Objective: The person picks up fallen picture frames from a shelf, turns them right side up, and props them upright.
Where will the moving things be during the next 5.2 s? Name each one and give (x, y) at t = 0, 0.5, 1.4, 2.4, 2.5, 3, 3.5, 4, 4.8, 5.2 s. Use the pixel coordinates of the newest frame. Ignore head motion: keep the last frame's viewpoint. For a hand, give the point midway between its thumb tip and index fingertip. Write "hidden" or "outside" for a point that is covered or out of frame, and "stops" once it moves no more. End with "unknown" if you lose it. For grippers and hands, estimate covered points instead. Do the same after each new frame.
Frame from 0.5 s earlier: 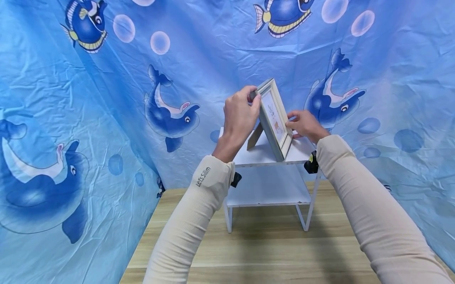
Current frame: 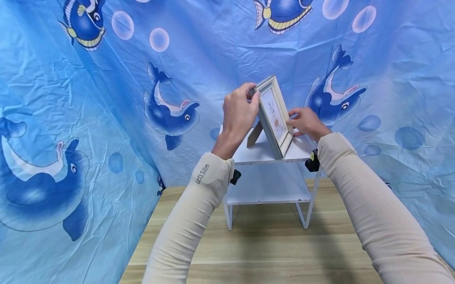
left hand: (256, 87) (253, 86) (250, 85) (247, 83) (247, 83) (245, 82) (244, 82) (243, 82) stops
right hand: (283, 119) (284, 120) (286, 120) (287, 121) (287, 121) (287, 122) (287, 122) (288, 123) stops

